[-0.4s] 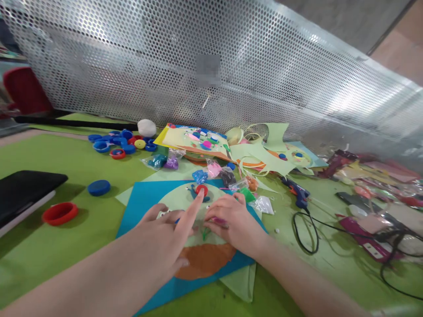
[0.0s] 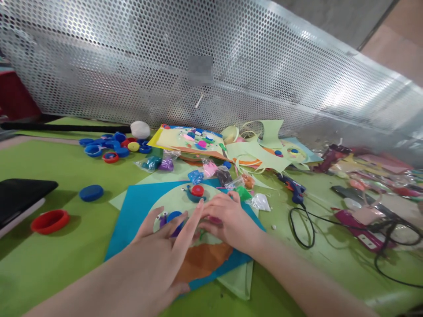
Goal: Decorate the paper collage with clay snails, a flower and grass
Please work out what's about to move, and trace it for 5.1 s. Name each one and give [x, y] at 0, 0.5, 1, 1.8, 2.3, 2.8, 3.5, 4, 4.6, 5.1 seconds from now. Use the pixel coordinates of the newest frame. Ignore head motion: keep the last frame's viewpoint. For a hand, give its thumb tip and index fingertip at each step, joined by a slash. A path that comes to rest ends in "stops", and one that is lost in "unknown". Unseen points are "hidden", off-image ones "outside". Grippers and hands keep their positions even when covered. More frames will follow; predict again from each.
left hand: [178, 282]/[205, 215] [174, 278]/[206, 212] [177, 268]/[202, 206] [176, 265]/[203, 207] [175, 262]/[203, 207] [179, 259]/[202, 204] [177, 255]/[200, 201] [182, 249]/[207, 196] [191, 271]/[221, 216] [188, 253]/[197, 194]
right hand: [198, 225]/[198, 221] [197, 224]/[201, 219] [208, 211]/[202, 207] [215, 237]/[201, 235] [217, 233]/[205, 234] [218, 227]/[201, 222] [216, 230]/[198, 222] [214, 224]/[196, 208] [229, 199]/[215, 183] [243, 183]/[231, 170]

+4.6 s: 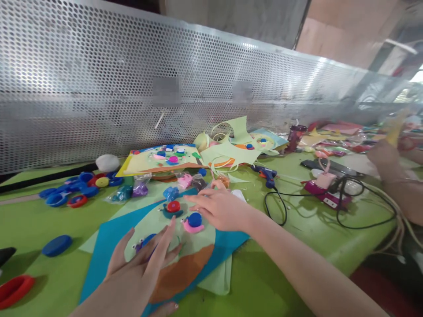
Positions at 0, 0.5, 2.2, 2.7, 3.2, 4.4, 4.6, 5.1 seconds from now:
blue bottle cap with yellow clay inside: [57, 246] [57, 246] [57, 246] [57, 246] [57, 246] [160, 222] [159, 227] [155, 227]
left hand: [173, 290]/[180, 228] [168, 274]/[164, 214] [130, 186]/[128, 176] [137, 200]/[136, 192] [56, 259]/[57, 244] [170, 226]/[170, 226] [168, 224]/[172, 223] [165, 234]/[170, 212]
right hand: [199, 207]/[184, 197] [210, 189]/[198, 179] unknown

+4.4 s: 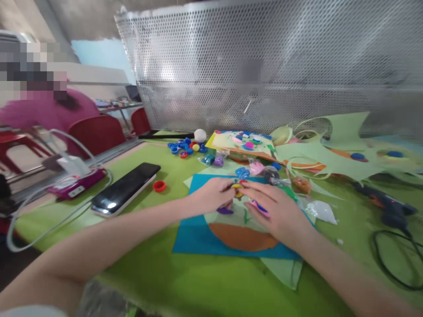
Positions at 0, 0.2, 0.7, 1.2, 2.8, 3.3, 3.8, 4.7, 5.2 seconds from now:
blue bottle cap with yellow clay inside: [237, 188] [238, 190] [237, 188] [244, 200] [236, 184] [188, 169] [201, 178] [243, 209] [246, 204]
small bit of yellow clay: hidden hidden hidden hidden [275, 189] [267, 188] [260, 191] hidden hidden
left hand: [245, 194]/[242, 195] [246, 191]/[245, 193] [243, 197]/[248, 183] [242, 208]/[250, 198] [240, 192]/[240, 179] [189, 171]/[191, 168] unknown
right hand: [248, 203]/[239, 191] [252, 204]/[241, 190] [251, 202]/[240, 189] [250, 204]/[246, 205] [270, 187]/[275, 192] [264, 189]/[261, 185] [260, 190]/[260, 196] [241, 221]/[242, 221] [239, 217]/[241, 214]

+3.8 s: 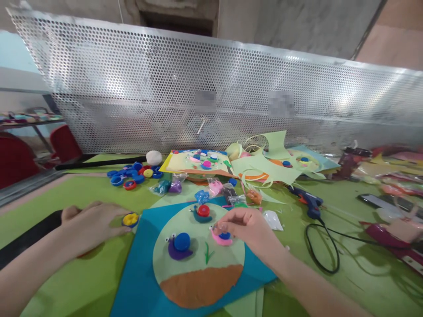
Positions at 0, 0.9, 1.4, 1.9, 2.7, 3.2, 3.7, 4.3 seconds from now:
blue bottle cap with yellow clay inside: [148, 222] [196, 258] [197, 254] [196, 257] [193, 247] [155, 217] [148, 219] [137, 222]
right hand: [216, 224]/[217, 229] [199, 269]/[200, 268] [197, 263]/[200, 258] [200, 264]/[203, 260] [207, 246]/[205, 249] [209, 234]/[221, 232] [216, 218]/[215, 228] [198, 280]/[209, 265]

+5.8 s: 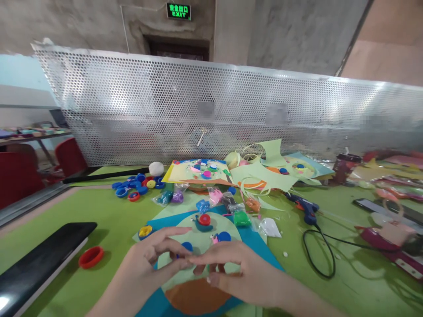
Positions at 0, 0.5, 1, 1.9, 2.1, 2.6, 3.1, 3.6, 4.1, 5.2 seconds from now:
blue bottle cap with yellow clay inside: [145, 232] [145, 232] [146, 232] [146, 232] [167, 236] [179, 258] [179, 252] [176, 264] [183, 276] [178, 253]
small bit of yellow clay: hidden [184, 251] hidden hidden hidden hidden hidden hidden hidden [203, 253]
left hand: [187, 253]/[191, 253] [183, 243]/[189, 220] [179, 244]/[181, 213] [153, 232]/[155, 227] [170, 237]/[175, 227] [178, 260]/[193, 244] [179, 252]/[193, 236] [182, 272]/[191, 241] [182, 282]/[195, 245] [183, 258]/[188, 235]
right hand: [206, 279]/[185, 261] [215, 259]/[188, 246] [212, 273]/[187, 245] [211, 260]/[195, 246] [209, 282]/[185, 252] [208, 292]/[182, 257] [210, 277]/[189, 243] [214, 266]/[198, 255] [196, 298]/[187, 284] [208, 256]/[203, 257]

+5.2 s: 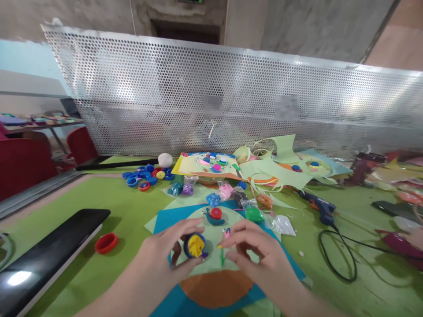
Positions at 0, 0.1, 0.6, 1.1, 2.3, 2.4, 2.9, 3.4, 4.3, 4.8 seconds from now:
blue bottle cap with yellow clay inside: [195, 246] [199, 256] [202, 263] [203, 268] [206, 278] [207, 278] [162, 215] [155, 215] [143, 216] [143, 216]
small bit of yellow clay: [219, 247] [211, 259] [215, 269] [209, 277] hidden hidden hidden hidden hidden hidden
left hand: [198, 251]/[203, 227] [198, 259]/[209, 232] [202, 273]/[214, 243] [201, 278]/[215, 244] [215, 298]/[215, 242] [216, 299]/[216, 243] [172, 214]/[172, 200] unknown
right hand: [225, 251]/[220, 251] [218, 271]/[212, 265] [221, 268]/[215, 274] [218, 280]/[209, 279] [221, 288]/[206, 273] [221, 289]/[205, 273] [235, 229]/[232, 214] [227, 232]/[227, 218] [235, 227]/[226, 219] [235, 225]/[228, 219]

